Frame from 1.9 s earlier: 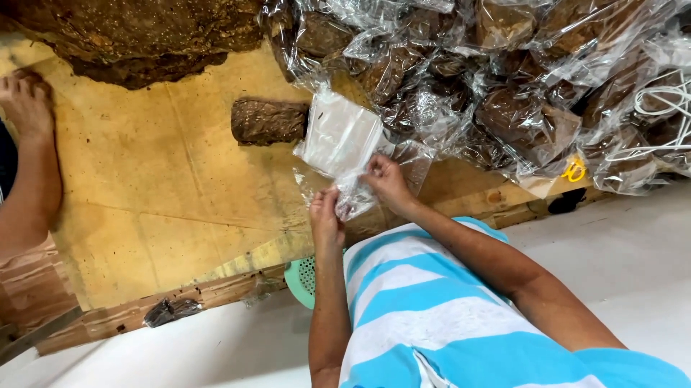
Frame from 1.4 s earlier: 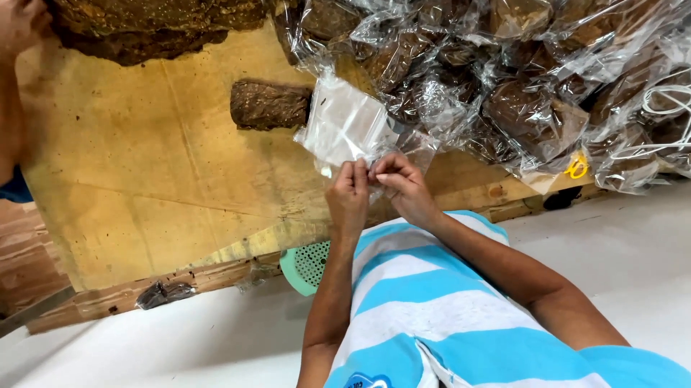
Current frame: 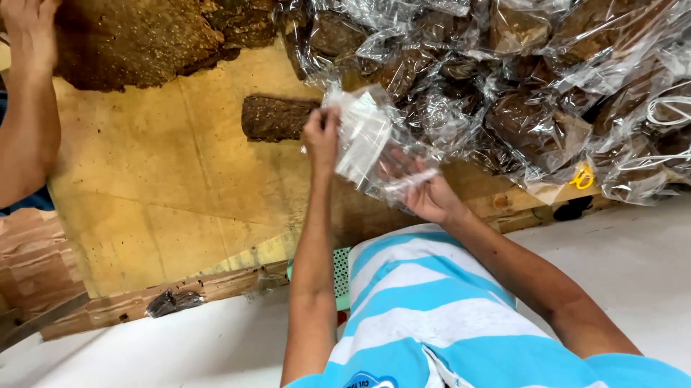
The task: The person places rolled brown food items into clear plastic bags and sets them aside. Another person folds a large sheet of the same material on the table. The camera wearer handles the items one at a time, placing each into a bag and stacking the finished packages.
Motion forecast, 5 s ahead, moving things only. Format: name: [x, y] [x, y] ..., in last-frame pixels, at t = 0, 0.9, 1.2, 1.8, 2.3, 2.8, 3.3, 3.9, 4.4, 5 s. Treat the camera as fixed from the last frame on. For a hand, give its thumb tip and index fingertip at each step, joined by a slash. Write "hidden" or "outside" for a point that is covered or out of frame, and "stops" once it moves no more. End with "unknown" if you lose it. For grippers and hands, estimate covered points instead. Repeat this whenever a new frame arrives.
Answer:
rolled brown leaf bundle: [279, 117] [259, 151] [289, 194] [352, 191] [353, 185] [363, 173] [374, 166] [363, 147] [377, 147] [438, 64]
clear plastic bag: [383, 156] [388, 178] [381, 180] [369, 164] [360, 155] [363, 159] [375, 163] [364, 160] [374, 165] [429, 87]
left hand: [338, 110]/[339, 116] [270, 160]/[251, 148] [306, 202]/[282, 183] [356, 207]/[345, 179] [344, 200]/[342, 187] [367, 189]/[359, 180] [374, 204]/[362, 184] [351, 173]/[340, 161] [377, 168]/[349, 151] [396, 220]/[400, 198]
right hand: [419, 158]/[397, 153] [378, 189]/[370, 164] [354, 164]/[356, 159] [340, 177]/[336, 168] [369, 186]/[357, 181] [370, 186]/[369, 184] [370, 202]/[372, 203] [370, 238]/[374, 236] [384, 169]/[371, 174] [441, 100]/[447, 94]

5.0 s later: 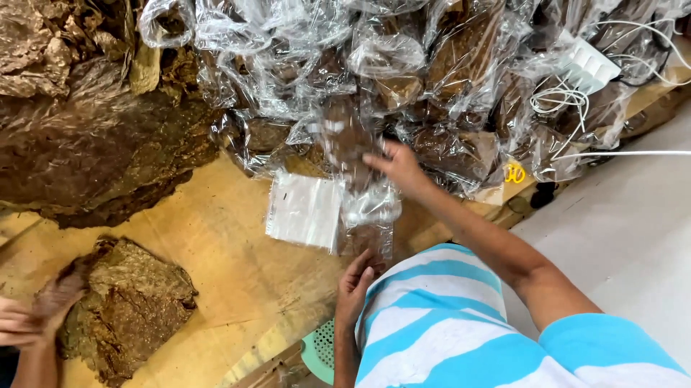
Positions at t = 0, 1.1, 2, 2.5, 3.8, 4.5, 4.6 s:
clear plastic bag: [369, 237] [369, 237] [318, 238] [341, 243] [398, 213] [329, 242] [330, 242]
left hand: [371, 269]/[369, 248] [322, 239]/[312, 231] [278, 242]/[303, 234] [301, 244]/[303, 252] [250, 219]/[220, 218] [335, 237]/[326, 245] [330, 241]/[321, 250]
right hand: [365, 158]/[369, 150] [359, 241]/[347, 225] [358, 192]/[363, 205] [376, 198]/[376, 211] [449, 161]/[428, 168] [369, 191]/[348, 211] [372, 193]/[350, 213]

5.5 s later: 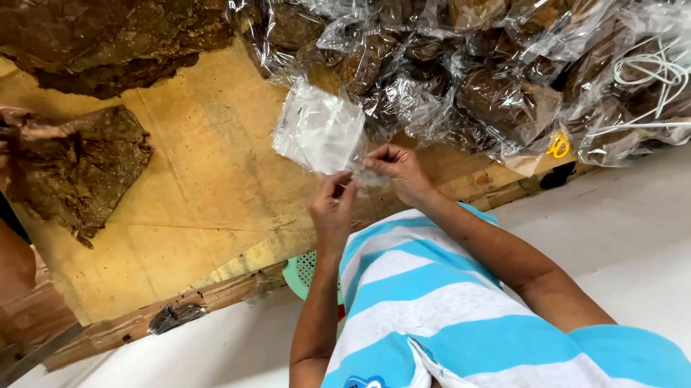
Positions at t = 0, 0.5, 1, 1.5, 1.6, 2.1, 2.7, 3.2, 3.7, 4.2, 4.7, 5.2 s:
clear plastic bag: [362, 170] [355, 176] [353, 182] [352, 180] [352, 178] [354, 173] [383, 159] [390, 167] [383, 167] [378, 161] [388, 168] [312, 127]
left hand: [361, 182]/[348, 172] [336, 183]/[335, 184] [332, 174]/[331, 176] [316, 166]/[328, 172] [318, 163]/[331, 169] [331, 169]/[339, 182] [399, 195]/[399, 211] [374, 184]/[363, 166] [368, 192]/[369, 176] [358, 191]/[366, 188] [340, 145]/[352, 156] [285, 119]/[256, 118]
right hand: [361, 161]/[366, 158] [370, 160]/[371, 164] [355, 177]/[357, 170] [358, 184]/[366, 177] [355, 181]/[363, 170] [368, 168]/[382, 145] [378, 147]/[367, 114] [394, 125]/[370, 115] [367, 146]/[367, 138] [347, 154]/[362, 112] [368, 185]/[355, 163] [396, 187]/[384, 178]

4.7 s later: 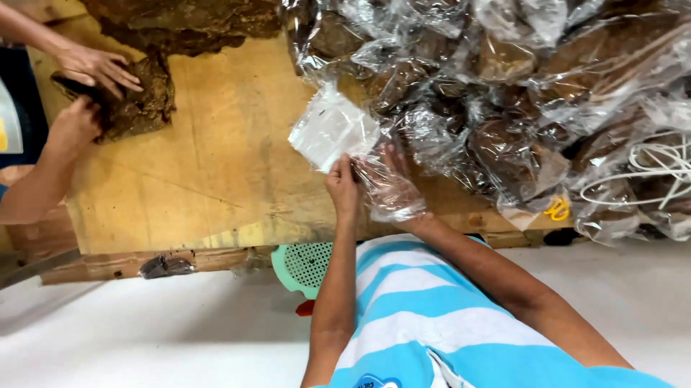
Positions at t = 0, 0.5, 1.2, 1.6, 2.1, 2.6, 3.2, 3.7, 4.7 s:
clear plastic bag: [387, 185] [328, 129] [345, 154] [348, 150] stops
left hand: [346, 153]/[353, 167] [302, 117]/[277, 109] [321, 169]/[324, 160] [335, 166]/[332, 170] [331, 168]/[335, 157] [292, 187]/[291, 179] [298, 185]/[295, 178] [300, 185]/[298, 179] [353, 360]/[373, 350]
right hand: [362, 197]/[354, 174] [388, 205]/[380, 194] [363, 165]/[351, 153] [364, 173]/[357, 169] [372, 177]/[357, 162] [356, 186]/[360, 161] [358, 182]/[367, 148] [361, 180]/[366, 148] [367, 180]/[371, 149]

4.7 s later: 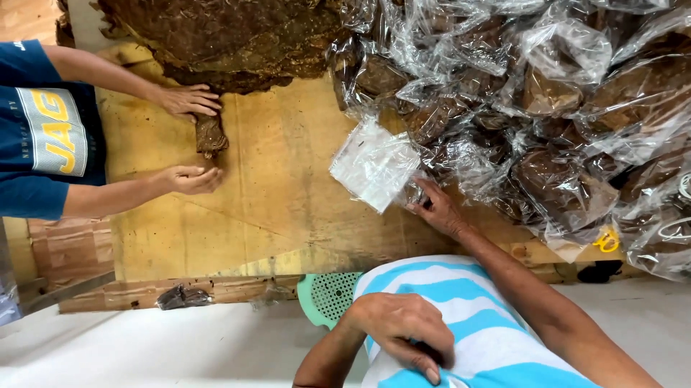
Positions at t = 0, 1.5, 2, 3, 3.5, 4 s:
clear plastic bag: [389, 172] [389, 172] [389, 172] [388, 169] [390, 166] [377, 159]
rolled brown leaf bundle: [209, 129] [209, 129] [209, 129] [286, 157] [314, 200] [369, 234]
left hand: [428, 382]/[446, 373] [345, 196]/[349, 195] [344, 195]/[347, 194] [284, 168]/[274, 139] [318, 214]/[302, 204] [371, 232]/[349, 204]
right hand: [408, 205]/[412, 175] [409, 206]/[409, 180] [408, 205]/[409, 179] [416, 185]/[415, 177] [418, 169]/[420, 148] [396, 181]/[382, 166]

